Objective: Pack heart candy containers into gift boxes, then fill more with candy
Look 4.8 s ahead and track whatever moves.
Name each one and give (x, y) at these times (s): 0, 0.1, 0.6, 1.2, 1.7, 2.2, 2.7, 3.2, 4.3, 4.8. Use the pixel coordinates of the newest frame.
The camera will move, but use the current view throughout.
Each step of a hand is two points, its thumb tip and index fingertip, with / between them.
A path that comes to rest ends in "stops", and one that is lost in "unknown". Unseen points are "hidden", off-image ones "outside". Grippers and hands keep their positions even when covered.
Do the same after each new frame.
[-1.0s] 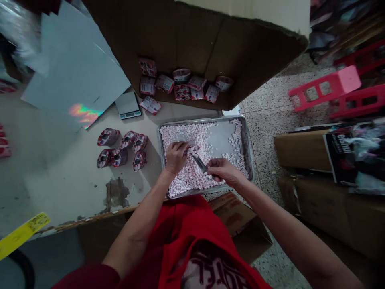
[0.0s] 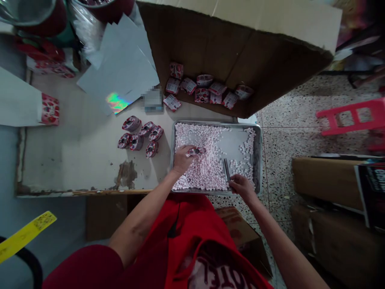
narrow metal scoop: (227, 170) (227, 169) (232, 163) (222, 156) (223, 158) (213, 153) (194, 154) hidden (220, 156) (213, 154)
red and pink candy pouch: (196, 151) (190, 149) (175, 154) (100, 147) (114, 118) (182, 138) (185, 145) (189, 157) (128, 118) (128, 118)
left hand: (195, 155)/(195, 148) (192, 155)/(192, 147) (175, 158)/(171, 151) (109, 146)/(99, 148) (118, 119)/(110, 115) (180, 142)/(181, 135) (184, 149)/(191, 145) (187, 160)/(188, 154) (115, 142)/(116, 136) (199, 145)/(197, 135)
right hand: (229, 182)/(230, 181) (229, 181)/(230, 180) (227, 172)/(230, 171) (221, 168)/(224, 167) (222, 169)/(222, 168) (213, 168)/(214, 167) (199, 161)/(201, 162) unknown

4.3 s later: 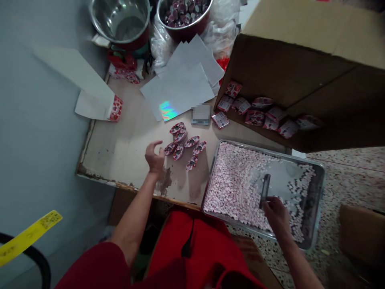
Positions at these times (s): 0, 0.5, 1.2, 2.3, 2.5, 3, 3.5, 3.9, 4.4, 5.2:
narrow metal scoop: (265, 189) (254, 181) (268, 194) (259, 187) (262, 189) (247, 191) (270, 195) (276, 196) (285, 215) (280, 209)
red and pink candy pouch: (220, 120) (220, 120) (220, 116) (240, 170) (240, 168) (253, 174) (252, 166) (252, 175) (247, 172) (254, 160)
left hand: (166, 150)/(168, 144) (243, 169)/(242, 158) (230, 124)/(226, 113) (242, 171)/(250, 169) (243, 170)/(247, 167) (257, 179)/(254, 168) (257, 171)/(257, 162) (252, 176)/(257, 171) (249, 176)/(250, 169) (255, 164)/(256, 155)
right hand: (262, 201)/(264, 201) (252, 197)/(249, 196) (265, 207)/(263, 202) (260, 196)/(263, 196) (269, 208)/(267, 205) (247, 199)/(245, 197) (272, 212)/(269, 208) (281, 211)/(282, 210) (288, 228)/(287, 229) (280, 220)/(281, 222)

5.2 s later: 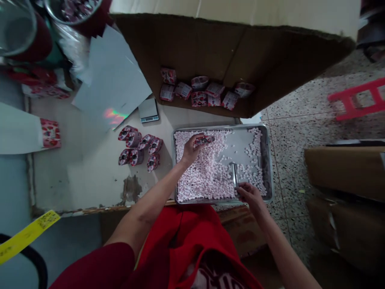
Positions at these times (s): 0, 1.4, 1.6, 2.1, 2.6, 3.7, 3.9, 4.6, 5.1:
narrow metal scoop: (235, 176) (211, 166) (213, 165) (220, 159) (210, 161) (216, 157) (219, 163) (215, 167) (238, 180)
red and pink candy pouch: (204, 140) (147, 128) stops
red and pink candy pouch: (199, 100) (199, 100) (199, 99) (195, 129) (200, 150) (205, 144) (203, 144) (207, 153) (205, 163)
left hand: (204, 144)/(203, 136) (203, 139)/(207, 131) (196, 106)/(199, 93) (199, 136)/(200, 123) (203, 159)/(204, 145) (210, 145)/(204, 137) (208, 148)/(204, 140) (200, 154)/(209, 147) (201, 165)/(208, 160)
right hand: (235, 186)/(239, 186) (210, 174)/(210, 173) (213, 175)/(213, 173) (225, 171)/(223, 170) (216, 168)/(216, 167) (219, 161)/(216, 159) (221, 175)/(218, 171) (219, 176)/(221, 173) (242, 192)/(244, 190)

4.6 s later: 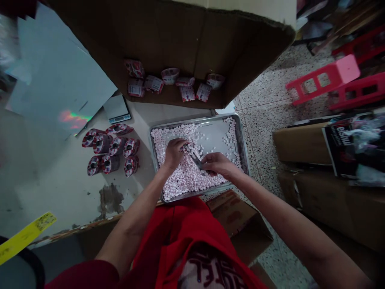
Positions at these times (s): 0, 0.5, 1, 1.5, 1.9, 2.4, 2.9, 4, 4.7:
narrow metal scoop: (196, 161) (219, 169) (213, 159) (204, 156) (199, 156) (204, 159) (207, 158) (193, 165) (198, 149)
red and pink candy pouch: (188, 149) (187, 159) (108, 194) (99, 190) stops
red and pink candy pouch: (187, 94) (187, 94) (187, 94) (187, 94) (187, 94) (184, 111) (180, 131) (182, 151) (187, 138)
left hand: (182, 151)/(189, 142) (183, 161)/(189, 155) (119, 188)/(106, 190) (177, 181)/(170, 173) (196, 155)/(192, 146) unknown
right hand: (200, 169)/(203, 166) (224, 180)/(225, 177) (218, 171)/(218, 168) (211, 170)/(209, 169) (196, 166)/(196, 166) (201, 174)/(203, 172) (210, 179)/(210, 173) (200, 178)/(200, 176) (202, 155)/(200, 153)

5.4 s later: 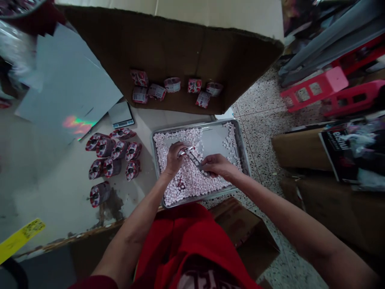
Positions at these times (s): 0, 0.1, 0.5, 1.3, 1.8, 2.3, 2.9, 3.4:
narrow metal scoop: (195, 161) (196, 163) (218, 174) (214, 161) (198, 162) (201, 160) (199, 160) (191, 157)
red and pink candy pouch: (186, 151) (187, 152) (188, 154) (112, 195) stops
red and pink candy pouch: (203, 100) (203, 100) (203, 100) (203, 100) (203, 100) (203, 97) (174, 141) (184, 147)
left hand: (184, 153)/(186, 148) (186, 154)/(187, 148) (190, 157)/(185, 151) (129, 191)/(103, 198) (194, 159)/(194, 148) (207, 103)/(210, 98) (181, 144)/(177, 136) (183, 149)/(187, 143)
right hand: (201, 170)/(202, 168) (202, 171)/(204, 169) (221, 185)/(223, 184) (221, 172)/(220, 171) (194, 171)/(194, 173) (201, 171)/(202, 170) (204, 173)/(203, 170) (194, 164)/(197, 162)

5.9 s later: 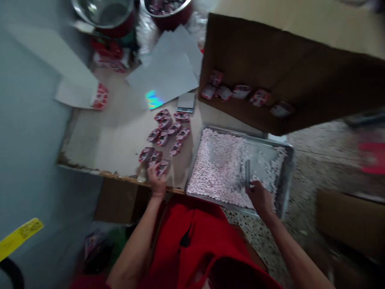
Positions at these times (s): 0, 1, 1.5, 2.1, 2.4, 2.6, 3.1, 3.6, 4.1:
narrow metal scoop: (247, 173) (237, 163) (250, 166) (235, 164) (233, 159) (243, 165) (242, 160) (236, 170) (238, 165)
red and pink candy pouch: (260, 98) (259, 93) (234, 119) (220, 151) (216, 155) (213, 153) (213, 140) (222, 147) (225, 155)
left hand: (163, 170)/(161, 163) (260, 110)/(271, 102) (244, 123)/(246, 115) (226, 144)/(224, 145) (220, 146)/(219, 150) (213, 144)/(210, 153) (223, 140)/(219, 134) (226, 149)/(227, 142) (223, 155)/(229, 148)
right hand: (248, 186)/(249, 184) (235, 174)/(233, 172) (252, 177)/(248, 174) (240, 176)/(238, 173) (236, 166)/(237, 166) (249, 179)/(247, 178) (244, 165)/(242, 165) (237, 182)/(236, 181) (242, 174)/(242, 174)

